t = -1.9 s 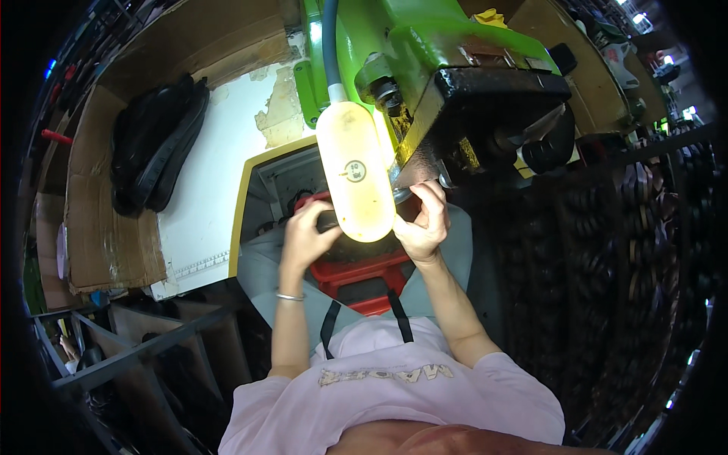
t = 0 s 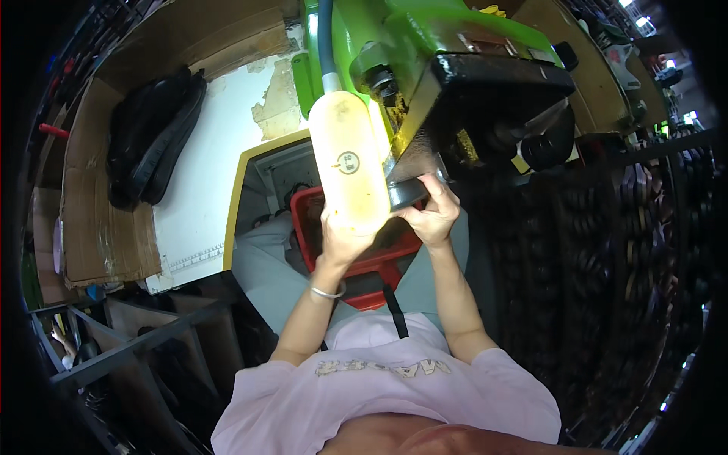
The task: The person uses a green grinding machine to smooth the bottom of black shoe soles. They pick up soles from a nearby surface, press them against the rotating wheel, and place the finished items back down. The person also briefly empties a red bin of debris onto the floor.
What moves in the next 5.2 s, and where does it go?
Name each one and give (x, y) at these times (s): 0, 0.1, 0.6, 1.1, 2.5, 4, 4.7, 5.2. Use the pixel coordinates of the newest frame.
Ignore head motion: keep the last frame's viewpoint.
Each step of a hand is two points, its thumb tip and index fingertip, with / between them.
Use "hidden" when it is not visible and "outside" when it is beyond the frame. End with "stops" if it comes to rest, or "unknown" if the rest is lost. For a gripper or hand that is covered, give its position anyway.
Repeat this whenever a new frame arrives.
black shoe sole: (381, 199) (392, 195) (440, 191) (348, 229) hidden hidden hidden hidden
black shoe sole: hidden hidden hidden hidden (409, 203) (384, 194) (360, 199) (367, 198)
left hand: (367, 211)/(354, 192) (393, 208)/(374, 193) (383, 216)/(357, 193) (309, 264)/(292, 262) (361, 248)/(341, 223) (378, 208)/(368, 199) (391, 202)/(367, 179) (358, 219)/(338, 197)
right hand: (387, 206)/(413, 171) (402, 191)/(406, 169) (495, 180)/(516, 173) (411, 207)/(446, 174) (459, 186)/(494, 150) (398, 199)/(413, 167) (435, 177)/(454, 152) (382, 204)/(419, 161)

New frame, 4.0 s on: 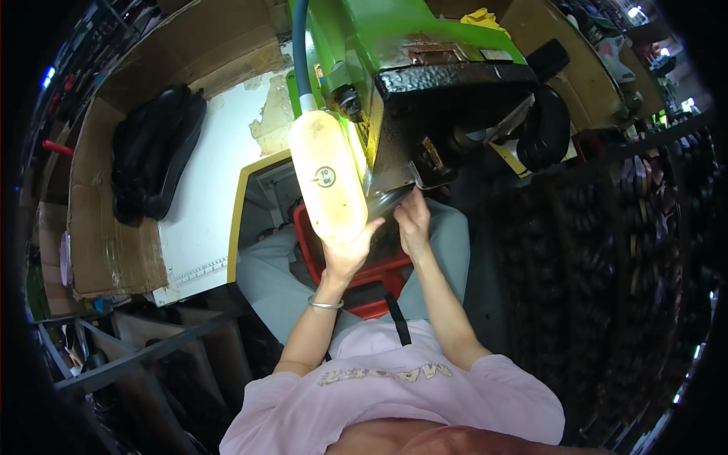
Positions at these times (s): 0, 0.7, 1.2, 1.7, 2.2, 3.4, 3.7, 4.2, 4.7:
black shoe sole: (380, 204) (348, 210) (357, 206) (386, 201) (425, 193) (354, 216) (334, 223) (391, 205) (430, 198)
left hand: (374, 218)/(363, 209) (383, 211)/(358, 190) (355, 230)/(334, 209) (378, 213)/(364, 208) (390, 213)/(366, 201) (300, 250)/(284, 244) (281, 256)/(270, 251) (393, 217)/(368, 201) (388, 227)/(362, 205)
right hand: (394, 208)/(408, 176) (427, 185)/(444, 158) (375, 213)/(409, 170) (401, 194)/(410, 172) (466, 186)/(491, 164) (441, 200)/(464, 166) (403, 206)/(417, 181) (396, 198)/(399, 180) (481, 188)/(501, 179)

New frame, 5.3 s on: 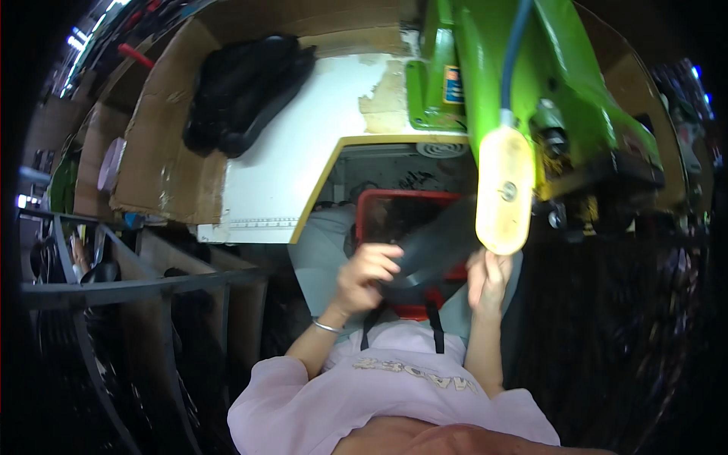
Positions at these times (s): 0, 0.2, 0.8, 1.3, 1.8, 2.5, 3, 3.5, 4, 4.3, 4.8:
black shoe sole: (438, 248) (472, 260) (632, 202) stops
black shoe sole: (271, 105) (271, 105) (285, 172) (481, 240) (470, 223) (428, 219) (470, 215) (506, 224) (468, 224) (438, 225) (471, 220)
left hand: (387, 281)/(390, 276) (383, 242)/(392, 220) (241, 200)/(226, 184) (434, 263)/(420, 238) (428, 249)/(406, 223) (384, 233)/(375, 215) (472, 227)/(462, 206) (464, 228)/(447, 210) (399, 228)/(380, 213) (368, 230)/(354, 221) (468, 229)/(457, 210)
right hand: (480, 246)/(495, 223) (476, 290)/(476, 258) (641, 211)/(648, 210) (537, 240)/(564, 208) (521, 218)/(556, 188) (469, 221)/(503, 203) (478, 222)/(480, 203) (543, 229)/(557, 220) (518, 235)/(551, 214) (469, 235)/(525, 212) (468, 224)/(498, 197)

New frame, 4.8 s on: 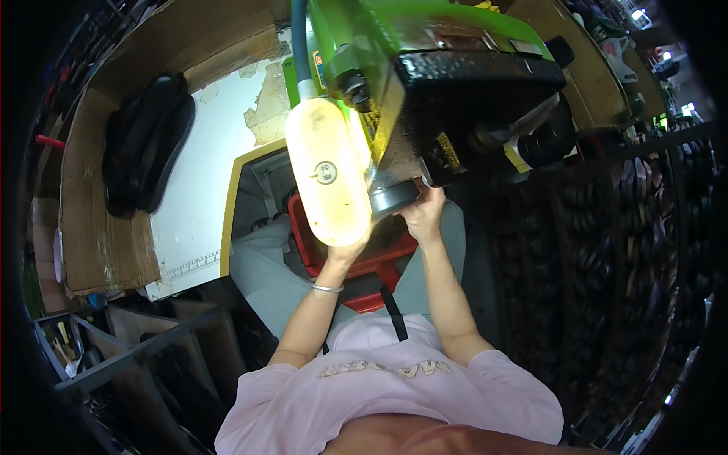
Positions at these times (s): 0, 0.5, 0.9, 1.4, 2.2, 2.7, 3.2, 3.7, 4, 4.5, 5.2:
black shoe sole: (387, 199) (442, 192) (409, 195) (376, 209) (329, 217) (216, 131) (223, 123) stops
black shoe sole: hidden hidden (153, 130) (153, 130) (153, 130) (153, 130) (144, 118) (123, 193) (358, 238) (394, 198) (345, 204)
left hand: (384, 210)/(365, 194) (386, 220)/(360, 195) (335, 235)/(313, 208) (317, 253)/(288, 230) (250, 271)/(235, 254) (227, 185)/(216, 172) (134, 159)/(137, 144) (136, 280)/(109, 269) (313, 294)/(291, 269) (358, 228)/(335, 200) (302, 223)/(291, 205)
right hand: (384, 203)/(410, 167) (489, 182)/(512, 178) (460, 186)/(500, 168) (432, 200)/(482, 170) (375, 208)/(414, 160) (356, 239)/(358, 226) (368, 245)/(368, 234) (367, 240)/(365, 229) (425, 216)/(433, 169) (447, 175)/(480, 143) (386, 195)/(421, 163)

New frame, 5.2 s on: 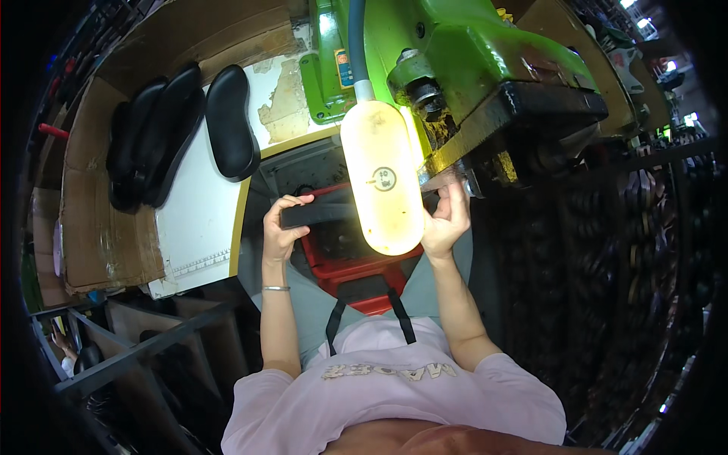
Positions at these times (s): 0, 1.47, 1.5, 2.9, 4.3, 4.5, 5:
black shoe sole: (358, 208) (430, 194) (428, 195) (414, 199) (231, 121) stops
black shoe sole: (165, 155) (165, 155) (165, 155) (165, 155) (165, 155) (171, 156) (198, 266)
left hand: (313, 226)/(301, 207) (360, 219)/(345, 200) (355, 220)/(339, 205) (405, 223)/(379, 197) (228, 165)/(216, 153) (188, 204)/(166, 193) (240, 321)/(221, 318)
right hand: (401, 200)/(438, 170) (486, 187)/(520, 161) (484, 190)/(517, 163) (456, 191)/(462, 188) (371, 202)/(374, 195) (374, 221)/(376, 215) (383, 240)/(384, 234)

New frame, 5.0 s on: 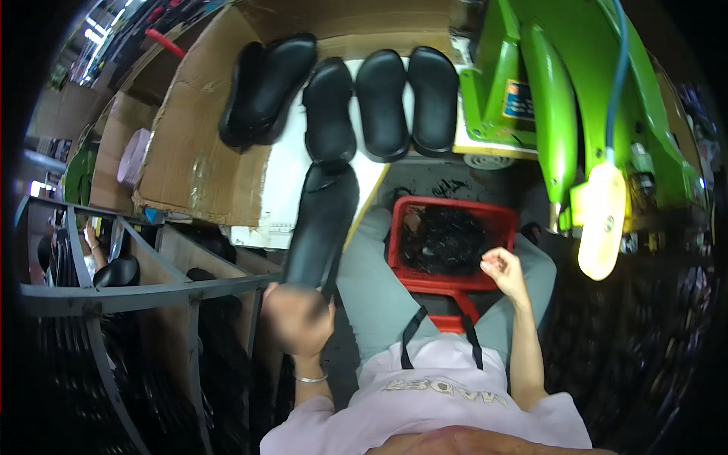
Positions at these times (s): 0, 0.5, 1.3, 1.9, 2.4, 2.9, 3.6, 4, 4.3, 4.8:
black shoe sole: (318, 233) (536, 271) (499, 234) (521, 232) (509, 236) (525, 230) (562, 235) (554, 240) (535, 244) (499, 237)
left hand: (331, 300)/(316, 292) (488, 301)/(471, 263) (429, 252)/(412, 217) (479, 240)/(475, 225) (465, 243)/(461, 229) (506, 239)/(502, 227) (515, 240)/(511, 225) (484, 239)/(478, 223) (444, 244)/(432, 227) (431, 242)/(425, 229)
right hand: (480, 265)/(483, 259) (573, 264)/(589, 233) (535, 236)/(568, 211) (546, 237)/(579, 219) (529, 237)/(555, 225) (528, 235)/(555, 221) (582, 239)/(599, 230) (585, 246)/(615, 228) (564, 255)/(597, 232) (535, 248)/(557, 231)

